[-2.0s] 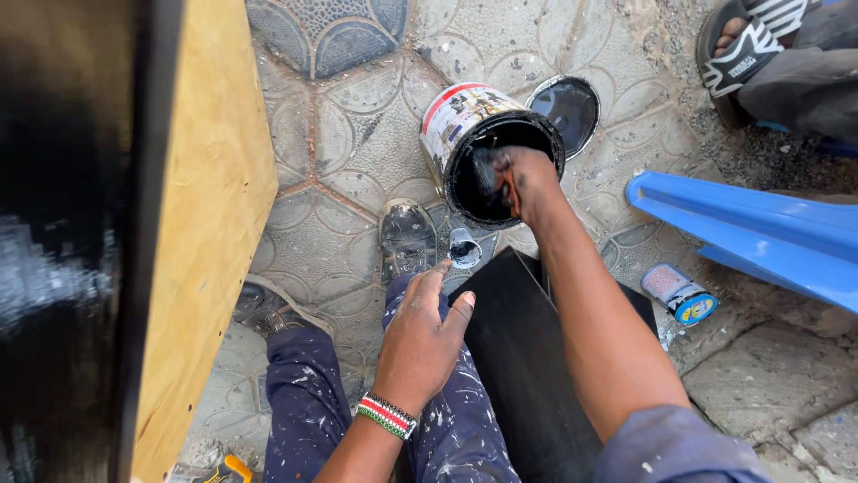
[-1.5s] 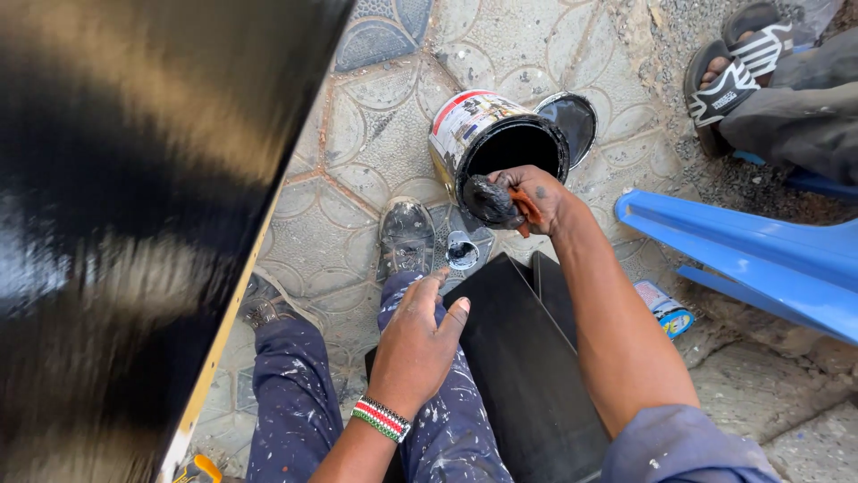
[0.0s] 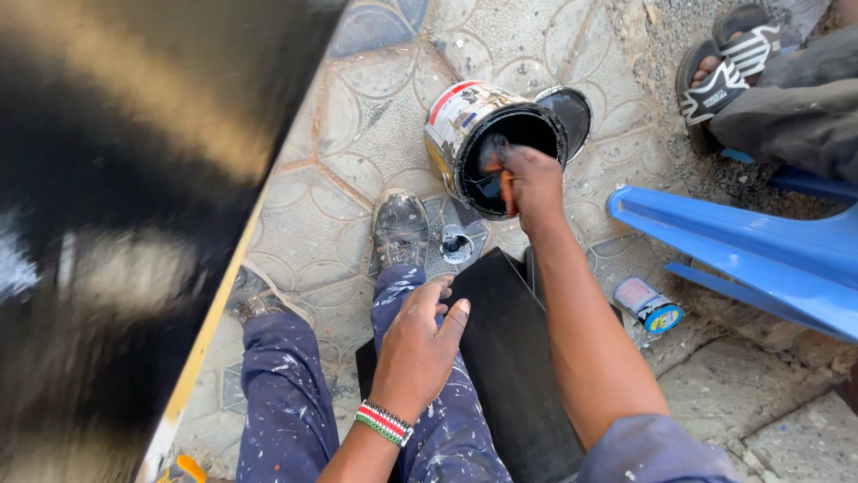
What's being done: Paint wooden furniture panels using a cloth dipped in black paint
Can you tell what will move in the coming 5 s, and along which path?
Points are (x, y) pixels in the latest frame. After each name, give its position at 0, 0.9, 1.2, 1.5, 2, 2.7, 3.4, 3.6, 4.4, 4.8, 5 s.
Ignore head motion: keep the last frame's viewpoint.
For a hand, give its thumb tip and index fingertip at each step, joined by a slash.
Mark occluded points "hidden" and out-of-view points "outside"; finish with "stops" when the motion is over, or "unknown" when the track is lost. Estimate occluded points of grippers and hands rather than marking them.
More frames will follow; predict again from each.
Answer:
paint-soaked orange cloth: (496, 164) (498, 162) (500, 187) (491, 189) (508, 189) (357, 133) outside (359, 40) (192, 368) outside (221, 309)
left hand: (460, 310)/(450, 281) (462, 303)/(449, 279) (460, 305)/(446, 281) (459, 306)/(447, 282) (455, 318)/(443, 289) outside outside/(98, 256) outside/(72, 229) outside/(49, 237) outside/(66, 266) outside/(79, 259)
right hand: (506, 155)/(501, 160) (509, 161)/(499, 163) (511, 180)/(508, 167) (501, 182)/(494, 174) (515, 172)/(516, 179) (353, 117)/(354, 70) outside (380, 65)/(352, 45) (203, 370)/(219, 371) outside (258, 295)/(257, 315)

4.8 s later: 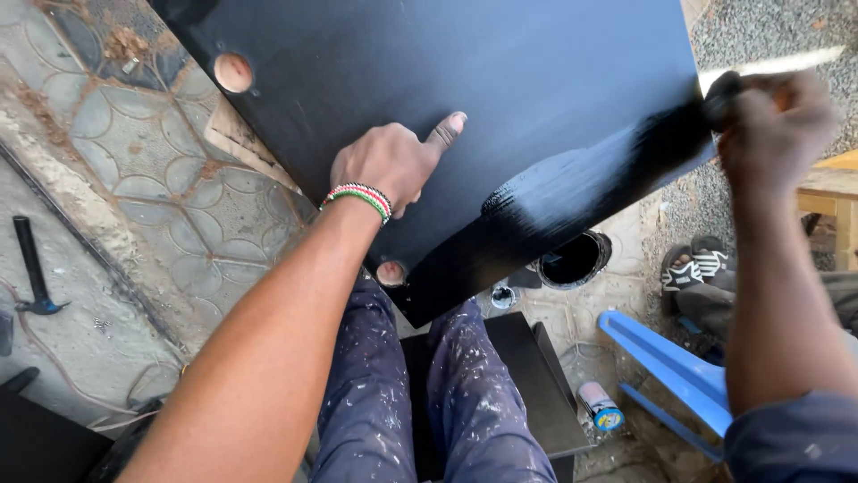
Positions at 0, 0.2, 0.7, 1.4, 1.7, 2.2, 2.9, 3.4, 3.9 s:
paint-soaked orange cloth: (728, 101) (430, 260) (663, 92) (601, 132) (443, 241) (506, 176) (529, 328) (552, 274) (541, 264)
left hand: (459, 115)/(410, 201) (458, 112)/(414, 200) (450, 115)/(412, 200) (451, 127)/(422, 203) (455, 134)/(420, 199) (467, 110)/(428, 190) (596, 424)/(574, 467) (548, 353)/(533, 323) (537, 340)/(521, 315)
right hand: (720, 101)/(723, 87) (459, 261)/(447, 273) (685, 91)/(687, 90) (599, 158)/(595, 163) (437, 253)/(446, 256) (520, 182)/(515, 181) (547, 328)/(538, 311) (554, 282)/(554, 274) (548, 266)/(542, 262)

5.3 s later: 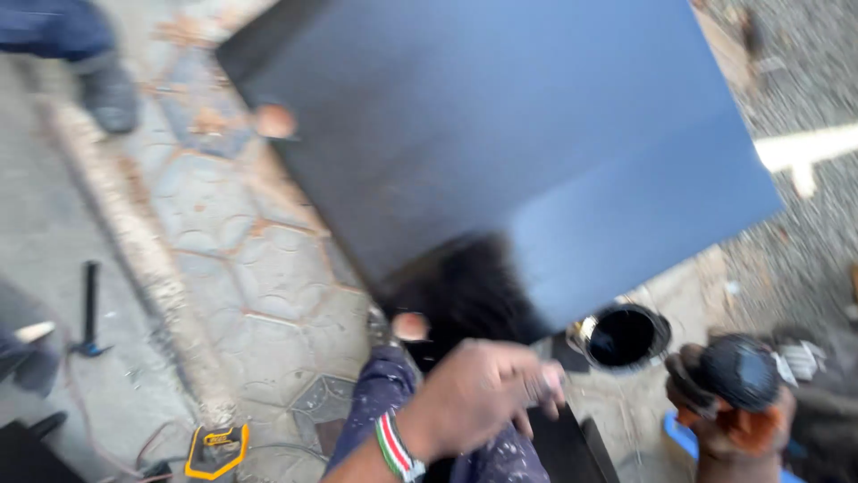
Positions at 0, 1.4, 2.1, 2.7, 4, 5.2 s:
paint-soaked orange cloth: (739, 384) (539, 213) (402, 279) (431, 247) (478, 197) (553, 346)
left hand: (551, 373)/(544, 404) (422, 124)/(379, 204) (392, 125)/(355, 207) (389, 132)/(353, 215) (418, 115)/(382, 203) (536, 437)/(536, 417)
right hand: (723, 391)/(702, 339) (547, 231)/(539, 219) (423, 280)/(415, 281) (445, 256)/(443, 253) (495, 197)/(491, 188) (556, 348)/(557, 341)

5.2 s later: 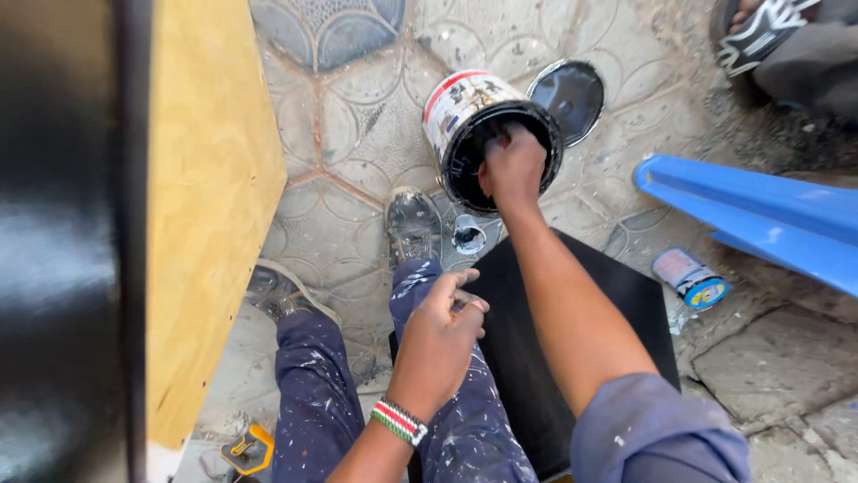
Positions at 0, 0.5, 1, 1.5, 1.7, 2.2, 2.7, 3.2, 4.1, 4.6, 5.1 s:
paint-soaked orange cloth: (493, 145) (477, 146) (486, 159) (483, 170) (483, 176) (588, 166) outside outside outside hidden outside
left hand: (472, 313)/(476, 276) (472, 309)/(435, 264) (464, 308)/(434, 270) (457, 313)/(431, 276) (449, 327)/(434, 290) (118, 462)/(190, 475) outside outside outside outside outside
right hand: (497, 147)/(498, 134) (482, 140)/(486, 144) (495, 149)/(493, 146) (488, 157)/(488, 161) (481, 159)/(482, 172) (561, 213)/(545, 93) outside outside outside unknown

